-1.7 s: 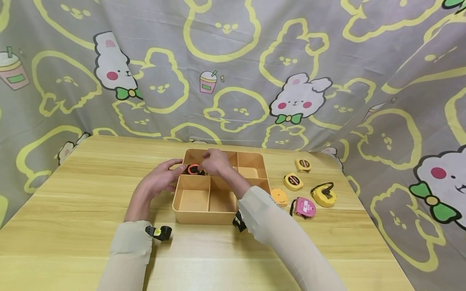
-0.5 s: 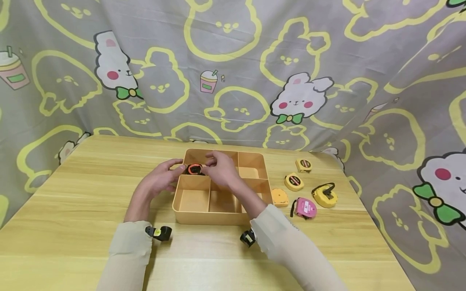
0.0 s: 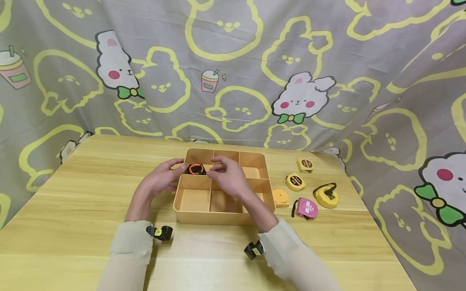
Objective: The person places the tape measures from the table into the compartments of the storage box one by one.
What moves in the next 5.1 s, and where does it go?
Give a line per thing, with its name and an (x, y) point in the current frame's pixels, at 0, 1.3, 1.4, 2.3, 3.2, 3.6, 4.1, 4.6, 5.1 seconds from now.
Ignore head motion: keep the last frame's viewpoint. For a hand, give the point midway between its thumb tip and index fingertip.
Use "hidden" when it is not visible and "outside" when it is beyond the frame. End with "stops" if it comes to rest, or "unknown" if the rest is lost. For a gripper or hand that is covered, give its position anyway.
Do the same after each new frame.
right hand: (208, 167) (241, 166) (244, 166) (274, 168) (280, 175) (278, 180) (277, 182) (276, 188) (276, 195)

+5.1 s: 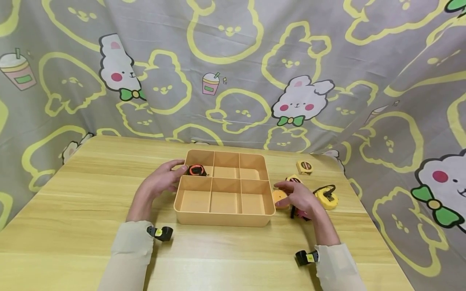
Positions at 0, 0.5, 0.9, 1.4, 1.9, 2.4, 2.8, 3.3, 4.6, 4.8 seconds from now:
orange tape measure: (280, 197) (280, 197) (280, 197) (279, 197) (279, 197) (280, 197) (279, 196) (279, 194) (288, 180) (287, 177)
right hand: (276, 196) (276, 199) (277, 199) (277, 200) (277, 199) (276, 199) (276, 200) (276, 197) (286, 180) (285, 177)

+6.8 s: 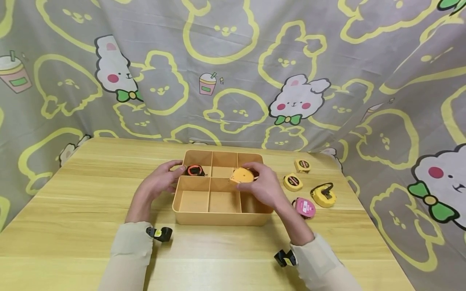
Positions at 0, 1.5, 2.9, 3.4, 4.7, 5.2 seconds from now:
orange tape measure: (242, 175) (203, 184) (194, 192) (194, 194) stops
right hand: (239, 177) (199, 186) (189, 194) (189, 198) stops

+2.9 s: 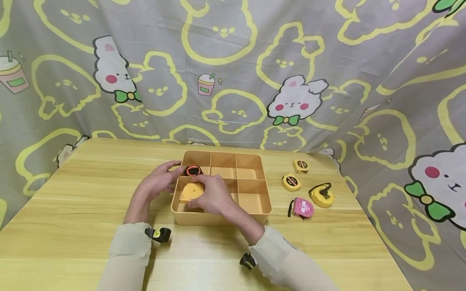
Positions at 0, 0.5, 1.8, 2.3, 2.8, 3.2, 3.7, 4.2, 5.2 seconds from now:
orange tape measure: (192, 192) (192, 195) (192, 196) (193, 197) (192, 197) (192, 197) (193, 201) stops
right hand: (187, 195) (188, 198) (188, 200) (187, 200) (188, 200) (186, 199) (190, 198) (190, 194) (197, 190)

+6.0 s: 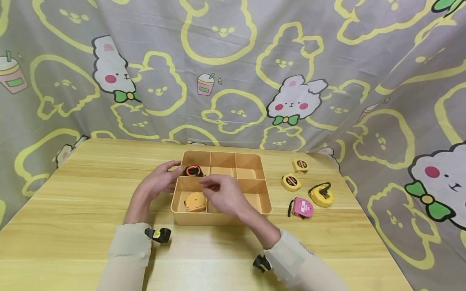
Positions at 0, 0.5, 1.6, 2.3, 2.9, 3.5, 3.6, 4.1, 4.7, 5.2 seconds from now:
right hand: (201, 188) (212, 183) (254, 172) (280, 172) (288, 176) (291, 178) (291, 178) (291, 181) stops

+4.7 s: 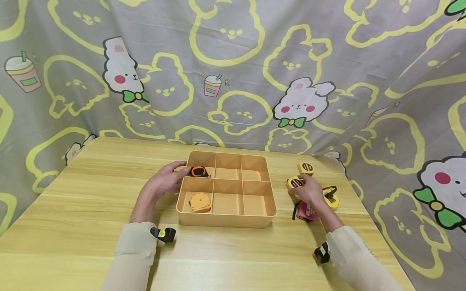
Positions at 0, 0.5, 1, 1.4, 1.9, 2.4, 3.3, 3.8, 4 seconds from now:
yellow tape measure with round black label: (296, 184) (296, 184) (295, 184) (295, 183) (295, 183) (294, 182) (291, 179) (288, 173) (285, 169)
right hand: (296, 184) (296, 184) (296, 184) (296, 183) (296, 182) (295, 182) (291, 178) (288, 173) (285, 169)

